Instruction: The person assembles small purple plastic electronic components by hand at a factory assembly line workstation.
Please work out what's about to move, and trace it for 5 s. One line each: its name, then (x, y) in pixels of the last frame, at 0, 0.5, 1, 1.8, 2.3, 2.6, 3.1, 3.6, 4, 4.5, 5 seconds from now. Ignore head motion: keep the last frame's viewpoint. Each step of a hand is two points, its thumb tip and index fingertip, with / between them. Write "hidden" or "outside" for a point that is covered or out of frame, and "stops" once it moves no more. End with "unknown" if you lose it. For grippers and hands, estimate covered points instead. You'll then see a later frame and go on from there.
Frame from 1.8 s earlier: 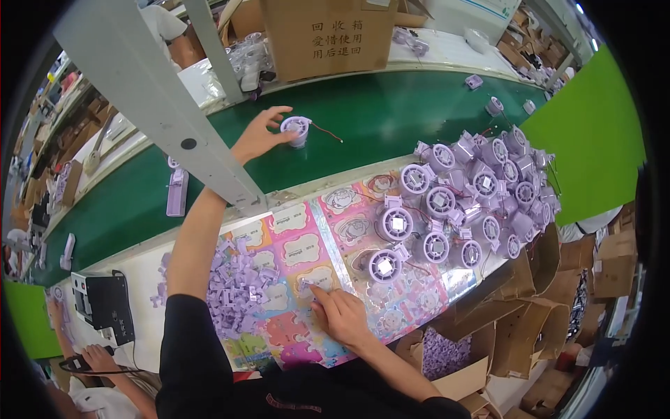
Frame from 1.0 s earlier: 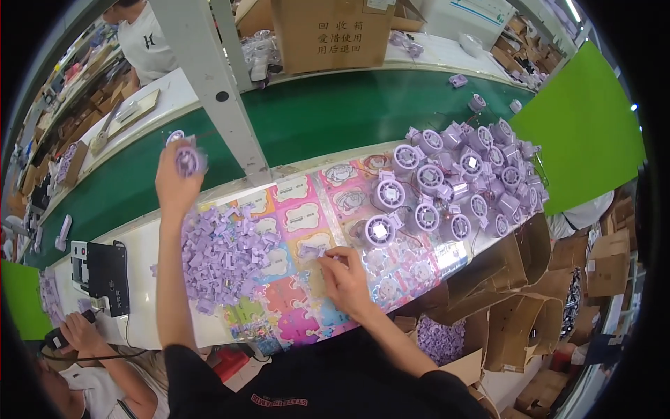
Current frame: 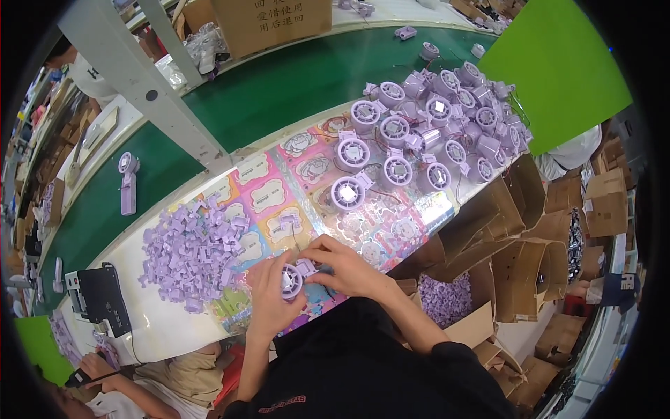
purple fan head with wire: (290, 280) (291, 294) (282, 292) (465, 142) (451, 123) (461, 126) stops
heap of small purple clips: (193, 255) (193, 255) (193, 255) (193, 255) (193, 255) (193, 255) (193, 255) (168, 264) (169, 263) (176, 268) (176, 268)
small purple clip: (307, 268) (303, 271) (294, 279) (487, 142) (470, 131) hidden hidden hidden hidden hidden hidden
left hand: (299, 289)/(289, 253) (304, 296)/(287, 271) (284, 283)/(282, 275) (277, 264)/(276, 261) (281, 262)/(281, 261) (288, 261)/(285, 260) (220, 306)/(193, 298) (213, 293)/(170, 283) (168, 282)/(152, 275) (151, 200)/(149, 193) (131, 259)/(123, 248)
right hand: (311, 281)/(300, 256) (305, 278)/(299, 259) (296, 288)/(291, 269) (489, 145)/(484, 141) (471, 130)/(479, 129) (435, 164)/(437, 153) (242, 246)/(243, 201) (184, 268)/(180, 230) (205, 250)/(200, 222) (205, 241)/(207, 226) (215, 248)/(201, 236)

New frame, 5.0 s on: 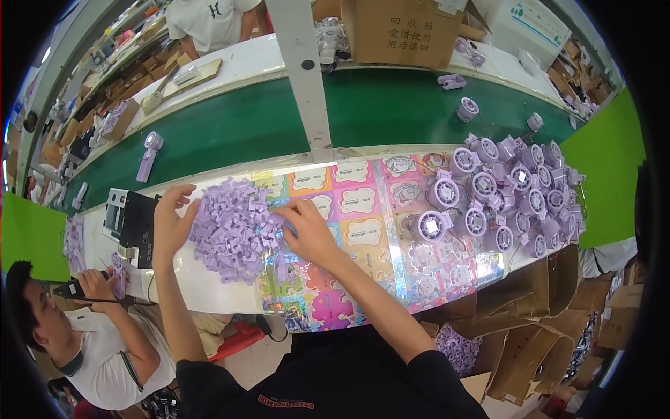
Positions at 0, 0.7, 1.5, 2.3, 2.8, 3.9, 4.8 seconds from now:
purple fan head with wire: (468, 109) (468, 109) (468, 109) (376, 213) (326, 259) (332, 288) (362, 276)
purple fan handle shell: (451, 81) (451, 81) (451, 81) (451, 81) (451, 81) (451, 81) (360, 76)
small purple clip: hidden (304, 216) hidden (341, 167) (339, 236) (338, 268) (364, 260)
left hand: (198, 203)/(194, 189) (282, 259)/(283, 247) (430, 124)/(436, 95) (364, 230)/(369, 198) (335, 264)/(322, 242) (330, 269)/(330, 266) (350, 89)/(340, 68)
right hand: (287, 227)/(278, 211) (313, 230)/(309, 211) (318, 193)/(315, 182) (337, 176)/(340, 161) (341, 237)/(340, 225) (340, 272)/(335, 258) (375, 255)/(378, 252)

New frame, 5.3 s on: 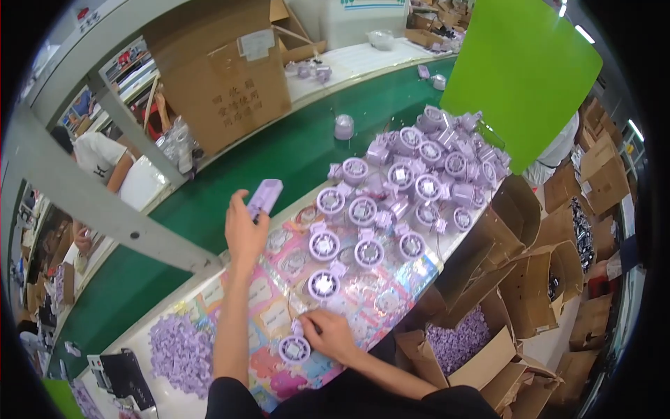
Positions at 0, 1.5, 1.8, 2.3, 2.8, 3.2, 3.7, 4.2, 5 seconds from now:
purple fan head with wire: (294, 349) (342, 355) (332, 354) (265, 282) (225, 177) (144, 266) stops
purple fan head with wire: (343, 127) (343, 127) (343, 127) (343, 127) (343, 127) (343, 127) (269, 214) (283, 378) (240, 373)
purple fan handle shell: (263, 199) (301, 362) (292, 359) (243, 312) (231, 211) (153, 298) stops
small purple clip: (297, 328) (320, 356) (310, 352) (258, 285) (222, 194) (217, 200) (217, 200) hidden hidden
left hand: (260, 214)/(241, 194) (303, 375)/(312, 347) (311, 367)/(308, 346) (262, 296)/(257, 287) (227, 197)/(216, 203) (285, 160)/(281, 137) (286, 219)/(270, 198) (303, 369)/(281, 353) (249, 363)/(246, 347)
right hand: (302, 322)/(303, 316) (349, 363)/(322, 352) (343, 358)/(313, 354) (329, 329)/(321, 321) (316, 340)/(317, 334) (318, 344)/(320, 339) (326, 333)/(330, 334) (235, 342)/(228, 332) (244, 320)/(229, 317)

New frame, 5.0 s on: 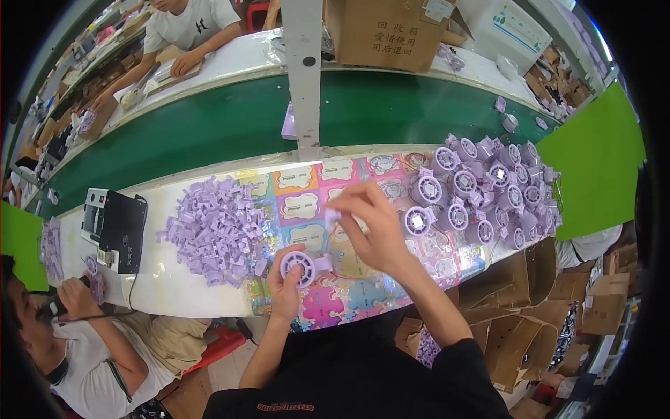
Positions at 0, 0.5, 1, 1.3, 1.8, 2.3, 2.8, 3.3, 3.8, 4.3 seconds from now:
purple fan head with wire: (297, 269) (313, 269) (318, 273) (318, 282) (328, 281) (354, 290) (447, 240) (449, 241) (449, 241) (443, 259)
small purple clip: (332, 217) (343, 267) (344, 258) (341, 266) (341, 269) (368, 278) (461, 241) (462, 242) (462, 242) hidden
left hand: (296, 265)/(299, 248) (312, 266)/(308, 248) (318, 272)/(309, 250) (318, 288)/(314, 260) (325, 276)/(326, 266) (347, 280)/(347, 275) (330, 256)/(330, 252) stops
right hand: (337, 214)/(326, 202) (340, 277)/(334, 259) (345, 266)/(348, 243) (341, 275)/(341, 254) (337, 279)/(334, 261) (361, 285)/(358, 271) (458, 252)/(462, 243) (463, 273)/(472, 268) (451, 259)/(475, 244) (432, 270)/(454, 250)

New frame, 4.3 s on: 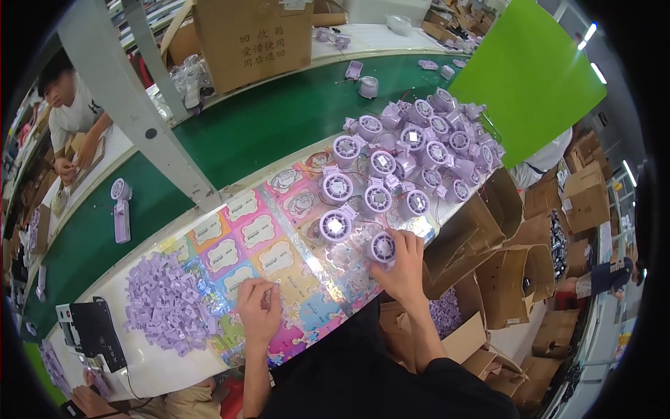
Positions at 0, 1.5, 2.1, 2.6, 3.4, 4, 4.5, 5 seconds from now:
purple fan head with wire: (382, 247) (387, 191) (380, 185) (366, 163) (363, 176) stops
purple fan head with wire: (368, 87) (368, 87) (368, 87) (368, 87) (368, 87) (368, 87) (297, 106) (285, 125)
small purple clip: hidden hidden hidden hidden (182, 260) (254, 229) (264, 237) (275, 246)
right hand: (375, 262)/(390, 234) (391, 204)/(384, 173) (381, 203)/(378, 165) (366, 182)/(364, 146) (204, 273)/(185, 265) (265, 233)/(258, 218) (259, 239)/(257, 222) (258, 238)/(258, 219)

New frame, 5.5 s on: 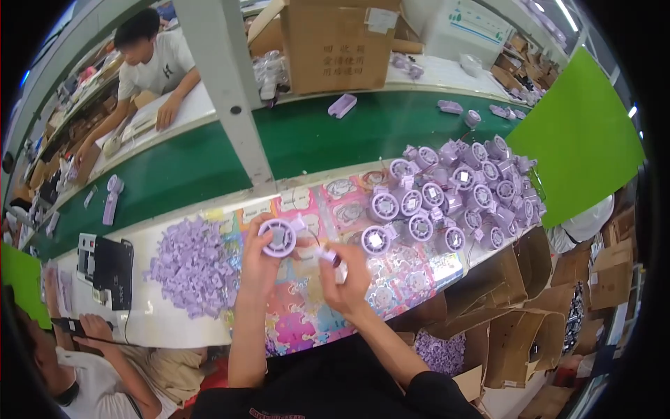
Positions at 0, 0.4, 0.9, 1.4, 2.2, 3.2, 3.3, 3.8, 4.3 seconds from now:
purple fan head with wire: (277, 238) (289, 280) (288, 284) (270, 254) (278, 265) hidden hidden hidden hidden
purple fan handle shell: (342, 105) (342, 105) (342, 105) (342, 105) (301, 173) (548, 274) (557, 256) hidden hidden
small purple clip: (328, 256) (310, 261) (300, 269) (295, 260) (290, 254) hidden hidden hidden hidden
left hand: (267, 230)/(272, 217) (275, 272)/(281, 252) (288, 273)/(291, 269) (285, 262)/(283, 260) (279, 258)/(278, 255) (221, 249)/(205, 247) (233, 251)/(214, 248) (252, 257)/(244, 254) (286, 243)/(274, 244)
right hand: (322, 258)/(329, 245) (308, 267)/(310, 257) (298, 276)/(297, 263) (314, 152)/(305, 128) (331, 164)/(328, 159) (548, 286)/(548, 285) (555, 268)/(555, 267) (554, 226)/(551, 222) (544, 229)/(542, 226)

